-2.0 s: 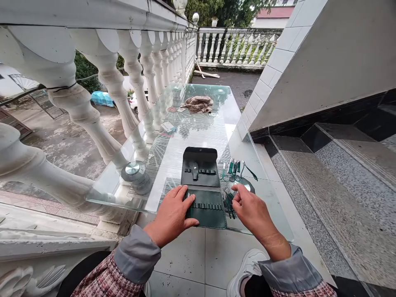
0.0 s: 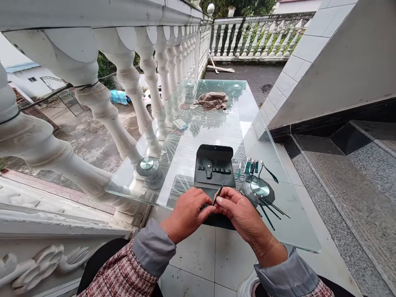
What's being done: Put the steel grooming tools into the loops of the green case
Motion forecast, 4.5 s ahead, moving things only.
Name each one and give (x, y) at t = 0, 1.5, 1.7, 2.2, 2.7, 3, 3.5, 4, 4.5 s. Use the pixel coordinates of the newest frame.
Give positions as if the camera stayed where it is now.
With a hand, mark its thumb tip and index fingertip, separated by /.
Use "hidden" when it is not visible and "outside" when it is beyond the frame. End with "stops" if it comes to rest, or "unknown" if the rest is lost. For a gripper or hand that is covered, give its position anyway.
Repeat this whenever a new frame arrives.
green steel tool with flat tip: (217, 196) (206, 191) (207, 192) (208, 193) (208, 192) (211, 194) (210, 195) (209, 195) (209, 200)
left hand: (214, 207)/(209, 210) (204, 218)/(202, 206) stops
right hand: (217, 197)/(218, 199) (207, 183)/(208, 187) (209, 184)/(210, 188) (210, 185)/(209, 190) (211, 185)/(210, 191) (214, 184)/(214, 190) (213, 190)/(215, 196) (215, 183)/(208, 184) (216, 186)/(210, 190)

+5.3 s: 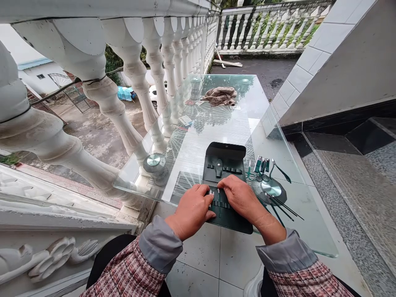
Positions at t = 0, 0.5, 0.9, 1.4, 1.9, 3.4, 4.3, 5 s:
slim green steel pick: hidden hidden hidden hidden (257, 199) (276, 200) (231, 187) (219, 191)
left hand: (213, 215)/(212, 203) (213, 215)/(212, 201) (211, 206)/(215, 199) (212, 207)/(216, 191) (213, 201)/(220, 195) (219, 234)/(221, 194) (213, 237)/(214, 189) (211, 235)/(212, 191)
right hand: (227, 186)/(218, 188) (234, 183)/(225, 183) (282, 188)/(280, 186) (263, 199)/(265, 205) (264, 200)/(264, 206) (284, 200)/(284, 207) (230, 183)/(229, 176) (220, 182)/(220, 175)

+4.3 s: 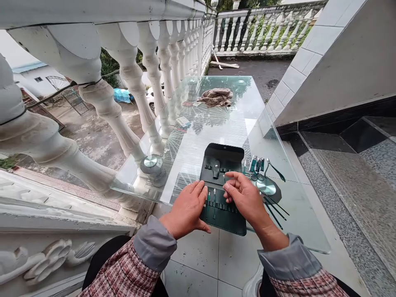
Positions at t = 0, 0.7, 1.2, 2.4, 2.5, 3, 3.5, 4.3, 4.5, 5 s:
slim green steel pick: (225, 186) (215, 191) (214, 192) (214, 202) stops
right hand: (225, 183)/(224, 176) (215, 182)/(215, 175) (215, 180)/(213, 177) (217, 190)/(210, 191) (218, 190)/(211, 191) (220, 189)/(212, 191) (222, 190)/(215, 193) (222, 191)/(214, 192) (223, 191)/(215, 193) (261, 183)/(259, 179)

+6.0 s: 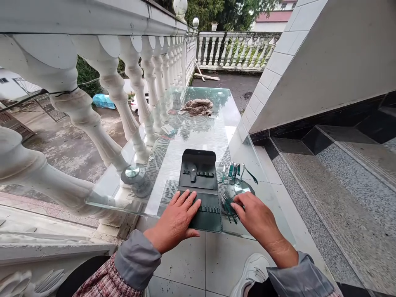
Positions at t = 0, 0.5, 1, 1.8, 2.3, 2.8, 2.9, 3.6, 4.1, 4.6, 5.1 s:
green-handled steel grooming tool: hidden hidden hidden (247, 204) (245, 202) (243, 202) (244, 203) (246, 201) (223, 202) (191, 192) (194, 198)
left hand: (197, 238)/(202, 201) (191, 240)/(197, 191) (199, 239)/(198, 185) (198, 212)/(203, 200) (197, 206)/(200, 193) (195, 207)/(197, 193) (196, 207)/(198, 194) (195, 208)/(198, 194) (203, 202)/(205, 198) (189, 189)/(188, 198) (194, 203)/(195, 210)
right hand: (236, 203)/(237, 206) (250, 192)/(248, 195) (247, 197)/(245, 198) (254, 204)/(253, 208) (254, 205)/(252, 209) (252, 206)/(252, 211) (253, 207)/(253, 212) (255, 205)/(253, 210) (230, 205)/(226, 203) (213, 194)/(211, 191) (197, 197)/(197, 200)

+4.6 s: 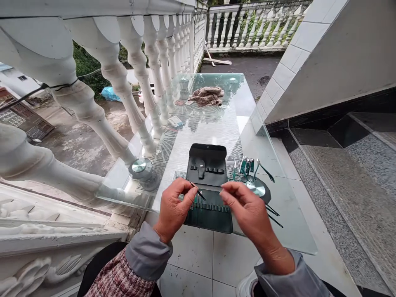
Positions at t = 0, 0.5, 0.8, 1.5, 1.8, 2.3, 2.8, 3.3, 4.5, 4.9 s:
green-handled steel grooming tool: (198, 192) (200, 197) (212, 194) (204, 195) (203, 199) (203, 205) stops
thin green steel stick tool: (273, 219) (273, 219) (273, 219) (273, 219) (273, 219) (273, 219) (273, 219) (263, 209) (253, 192) (227, 194)
left hand: (196, 189)/(194, 198) (201, 203)/(202, 210) (199, 208)/(198, 206) (197, 214)/(194, 211) (196, 215)/(194, 211) (197, 214)/(194, 211) (202, 223)/(197, 210) (205, 227)/(206, 204) (195, 205)/(203, 198) (205, 236)/(209, 201)
right hand: (222, 194)/(220, 190) (204, 197)/(204, 200) (213, 182)/(217, 178) (203, 183)/(204, 180) (204, 186)/(201, 189) (203, 194)/(204, 198) (214, 189)/(210, 189) (263, 200)/(264, 203) (256, 196)/(255, 196) (227, 190)/(225, 181)

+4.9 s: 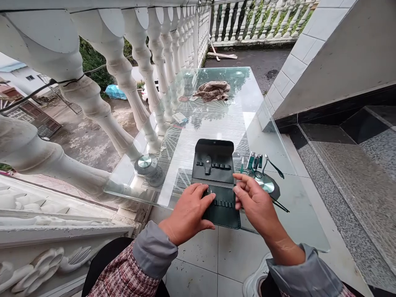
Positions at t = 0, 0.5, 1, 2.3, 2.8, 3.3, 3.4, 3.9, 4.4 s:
thin green steel stick tool: (235, 189) (219, 190) (216, 190) (213, 204) hidden hidden hidden hidden hidden
thin dark green steel stick tool: (279, 206) (279, 206) (279, 206) (279, 206) (279, 206) (272, 195) (269, 194) (266, 195) (265, 192)
left hand: (212, 231)/(216, 197) (212, 229)/(213, 195) (213, 224)/(213, 196) (209, 228)/(210, 193) (219, 223)/(216, 195) (218, 221)/(216, 194) stops
right hand: (235, 185)/(232, 177) (222, 180)/(223, 173) (216, 181)/(214, 175) (255, 181)/(253, 177) (274, 189)/(273, 189) (272, 196)/(271, 199) stops

